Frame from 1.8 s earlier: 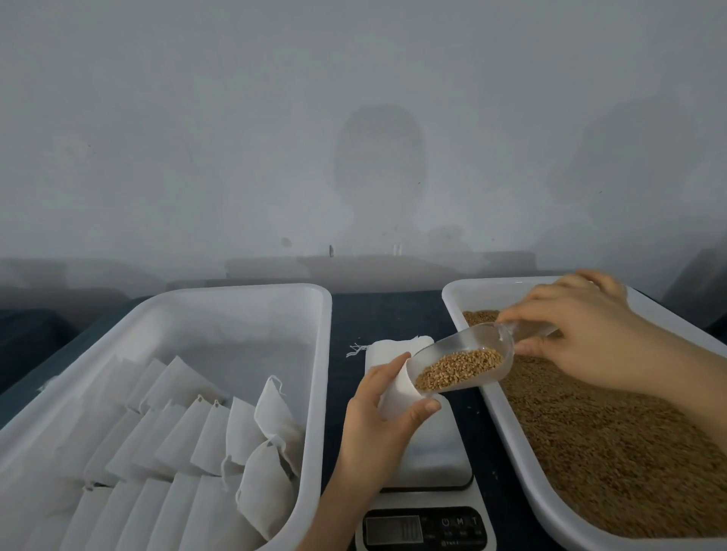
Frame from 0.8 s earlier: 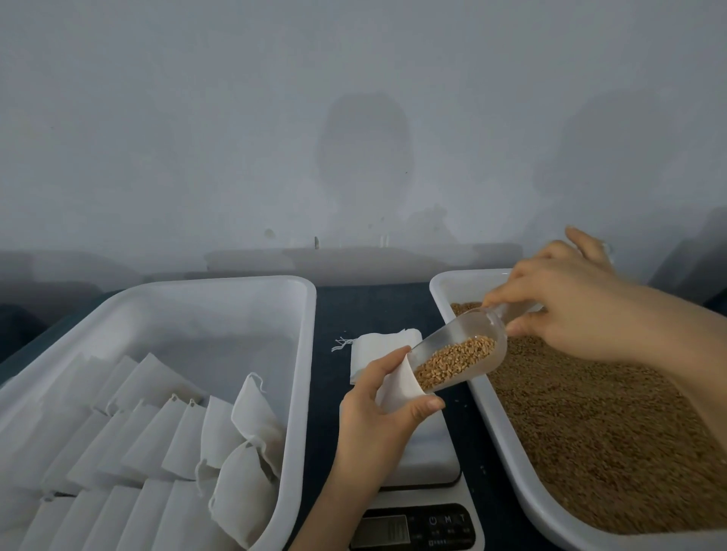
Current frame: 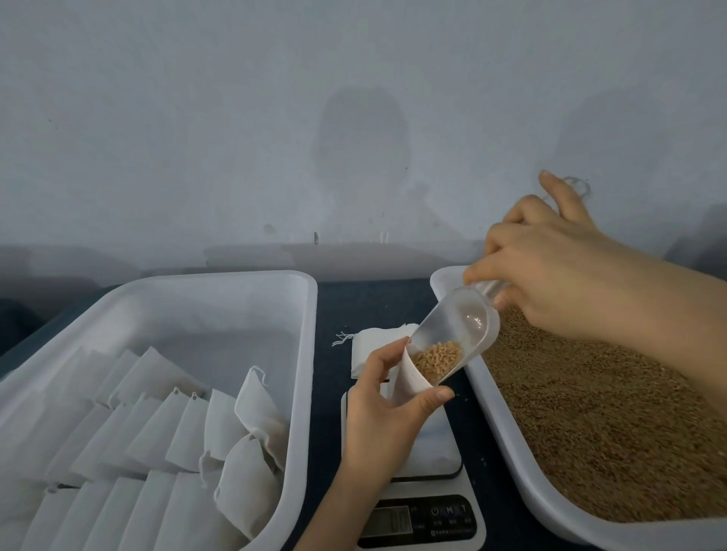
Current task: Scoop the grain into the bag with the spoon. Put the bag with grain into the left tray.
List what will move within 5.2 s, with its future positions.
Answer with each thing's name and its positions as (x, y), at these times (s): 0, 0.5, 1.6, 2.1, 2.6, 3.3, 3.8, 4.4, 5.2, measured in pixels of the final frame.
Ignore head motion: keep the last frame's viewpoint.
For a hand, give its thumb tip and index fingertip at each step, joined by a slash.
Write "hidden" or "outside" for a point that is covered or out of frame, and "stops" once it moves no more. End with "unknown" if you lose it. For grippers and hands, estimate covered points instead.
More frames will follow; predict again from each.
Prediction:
clear plastic scoop: (468, 318) (448, 321) (452, 317) (406, 317) (509, 361) (514, 348) stops
white drawstring bag: (407, 383) (407, 385) (394, 390) (395, 401) (402, 398) (390, 394) (419, 393) (410, 396) (409, 398)
left hand: (454, 394)/(414, 343) (445, 396)/(402, 353) (412, 388)/(401, 373) (405, 379)/(389, 396) (414, 378)/(378, 391) (423, 402)/(389, 383) (384, 380)/(387, 379) (376, 374)/(378, 373) (381, 377)/(378, 371)
right hand: (484, 290)/(450, 280) (496, 279)/(459, 286) (486, 311)/(471, 283) (407, 368)/(425, 364) (510, 379)/(528, 384) (407, 376)/(397, 355) (442, 361)/(435, 367) (440, 370)/(426, 361) (439, 371)/(427, 360)

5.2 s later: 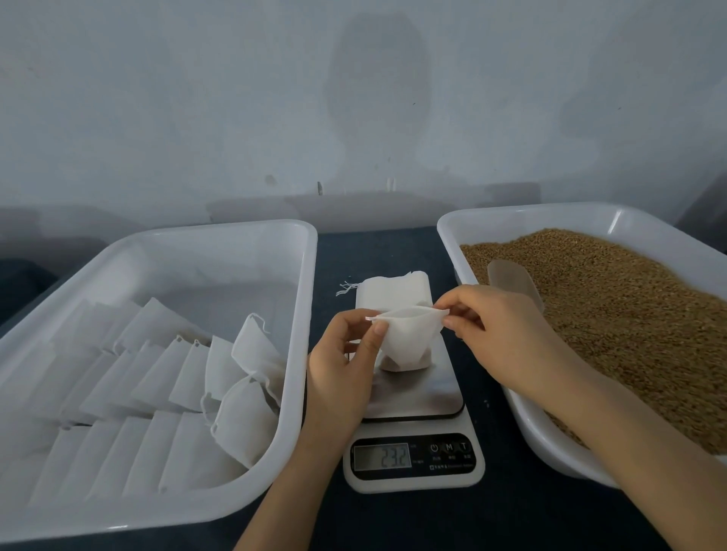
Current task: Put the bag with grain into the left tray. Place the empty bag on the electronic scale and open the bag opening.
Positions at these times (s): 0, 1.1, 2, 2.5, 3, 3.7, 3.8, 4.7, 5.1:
white drawstring bag: (407, 337) (421, 334) (418, 349) (315, 276) (186, 326) stops
left hand: (380, 319)/(377, 314) (402, 335)/(393, 319) (391, 341)/(392, 333) (296, 248)/(267, 262) (186, 323)/(170, 326) (313, 295)/(310, 260) (312, 298)/(312, 262) (370, 303)/(369, 297) (379, 277)/(376, 294)
right hand: (442, 314)/(430, 302) (435, 311)/(433, 316) (421, 330)/(430, 340) (442, 308)/(431, 300) (440, 307)/(429, 299) (447, 302)/(432, 293) (448, 300)/(433, 291) (444, 298)/(429, 299) (432, 301)/(419, 292)

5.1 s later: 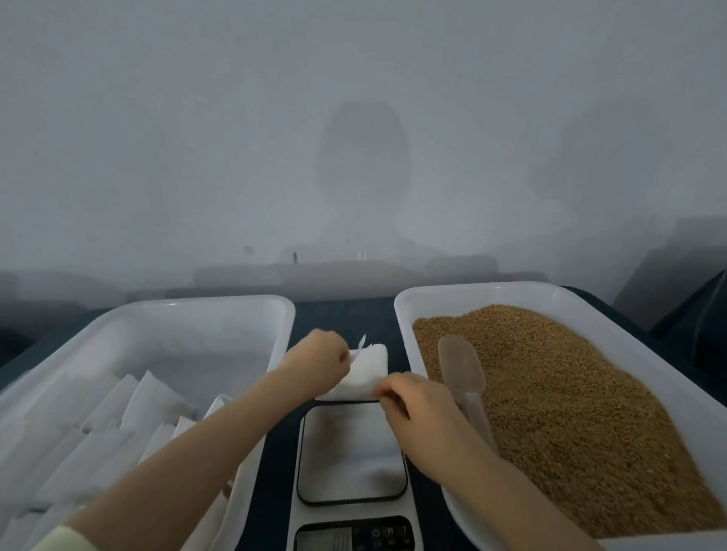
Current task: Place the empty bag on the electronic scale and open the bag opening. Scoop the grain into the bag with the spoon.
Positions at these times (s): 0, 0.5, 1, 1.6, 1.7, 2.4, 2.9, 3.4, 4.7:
white drawstring bag: (361, 368) (339, 393) (346, 430) (341, 411) (334, 409) (342, 392) (340, 393) (344, 417) (341, 425)
left hand: (335, 356)/(330, 373) (311, 358)/(308, 348) (362, 387)/(365, 383) (345, 384)/(343, 397) (341, 381)/(338, 394) (314, 369)/(316, 366) (296, 351)/(306, 351) (369, 436)/(359, 362) (369, 433)/(357, 385)
right hand: (374, 386)/(365, 376) (349, 382)/(344, 380) (343, 390)/(346, 397) (350, 384)/(363, 389) (353, 388)/(356, 390) (360, 384)/(346, 377) (366, 386)/(354, 392) (345, 399)/(331, 400) (479, 373)/(497, 367)

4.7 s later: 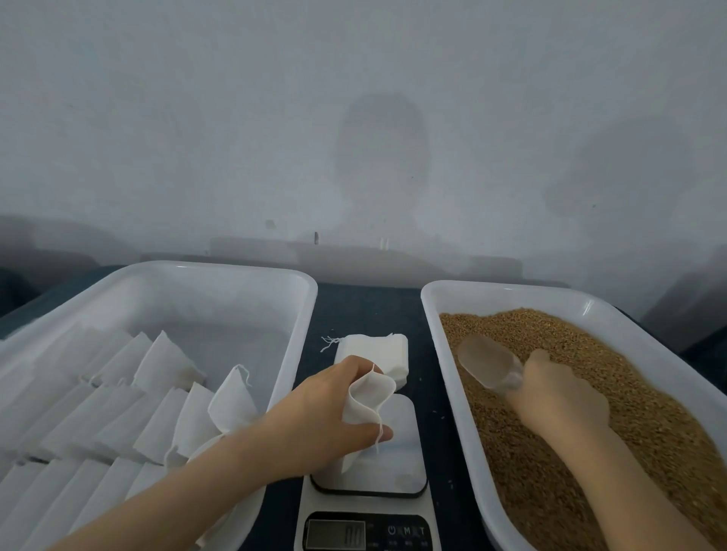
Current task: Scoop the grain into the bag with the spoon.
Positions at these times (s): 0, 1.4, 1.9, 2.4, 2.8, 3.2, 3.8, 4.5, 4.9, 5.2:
clear plastic scoop: (501, 370) (494, 348) (465, 326) (460, 373) (454, 376) (453, 369) (399, 358) (528, 384) (517, 391) (504, 396)
white drawstring bag: (366, 411) (365, 408) (362, 395) (368, 398) (370, 401) (375, 401) (371, 409) stops
left hand: (396, 423)/(385, 371) (394, 426)/(385, 366) (388, 406)/(374, 347) (394, 420)/(378, 348) (401, 430)/(382, 358) (405, 431)/(389, 366) (395, 416)/(372, 389) (388, 410)/(370, 394) stops
right hand: (510, 376)/(531, 371) (500, 353)/(513, 374) (492, 340)/(489, 318) (501, 368)/(484, 347) (488, 348)/(461, 327) (478, 334)/(450, 315) (468, 293)/(424, 304) (558, 395)/(545, 385) (550, 400)/(522, 386) (531, 403)/(517, 398)

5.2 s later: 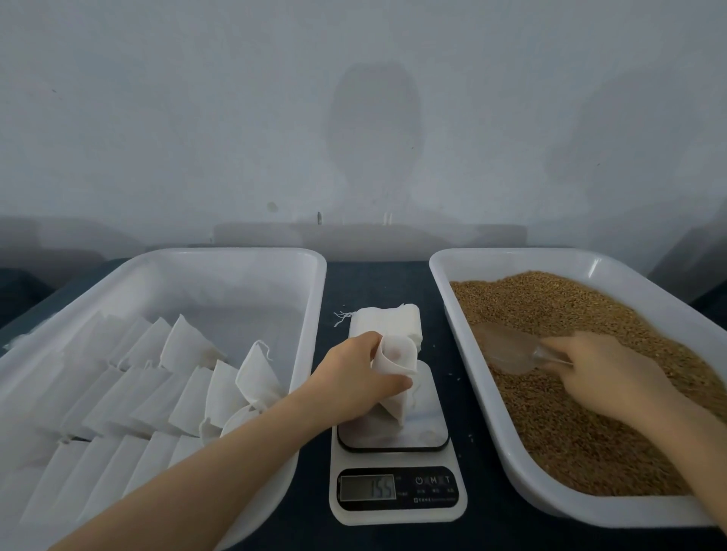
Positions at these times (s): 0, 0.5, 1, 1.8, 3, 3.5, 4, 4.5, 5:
clear plastic scoop: (520, 352) (534, 337) (521, 314) (472, 316) (439, 305) (440, 304) (502, 255) (507, 348) (502, 339)
left hand: (411, 372)/(393, 358) (411, 372)/(392, 359) (415, 371)/(395, 349) (417, 365)/(402, 339) (421, 361)/(397, 328) (421, 361)/(397, 328) (421, 361)/(395, 330) (418, 356)/(396, 330) (420, 351)/(398, 333)
right hand: (545, 358)/(531, 355) (564, 348)/(544, 337) (569, 329)/(542, 297) (526, 301)/(490, 286) (527, 273)/(463, 261) (532, 275)/(467, 260) (578, 273)/(552, 252) (520, 359)/(530, 352) (394, 373)/(380, 354)

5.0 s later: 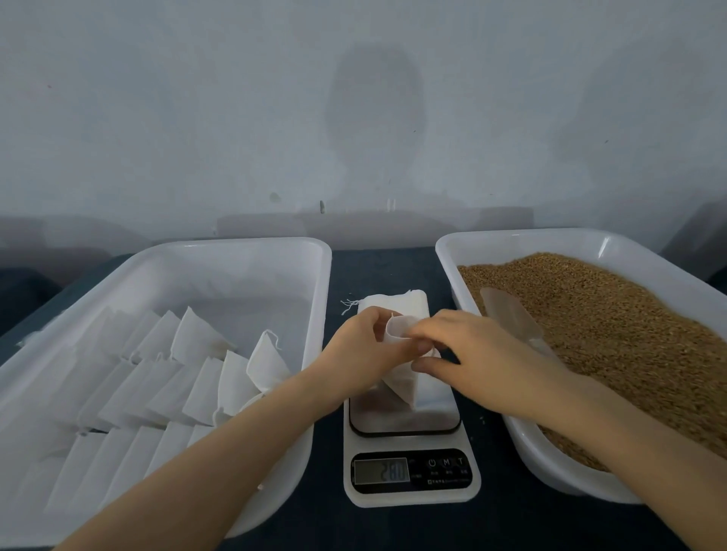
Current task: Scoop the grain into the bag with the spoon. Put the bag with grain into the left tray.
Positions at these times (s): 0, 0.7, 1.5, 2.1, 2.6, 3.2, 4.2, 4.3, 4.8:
white drawstring bag: (401, 366) (406, 353) (403, 358) (404, 359) (404, 359) (407, 376) (220, 336) stops
left hand: (430, 336)/(407, 318) (381, 335)/(384, 334) (395, 348)/(389, 329) (397, 347)/(390, 328) (399, 349)/(392, 330) (419, 368)/(408, 357) (209, 341)/(207, 347) (210, 338)/(203, 343) (381, 289)/(366, 292)
right hand: (405, 359)/(390, 340) (434, 320)/(421, 294) (430, 336)/(415, 305) (432, 337)/(415, 306) (432, 337)/(415, 309) (417, 358)/(424, 365) (446, 317)/(432, 295) stops

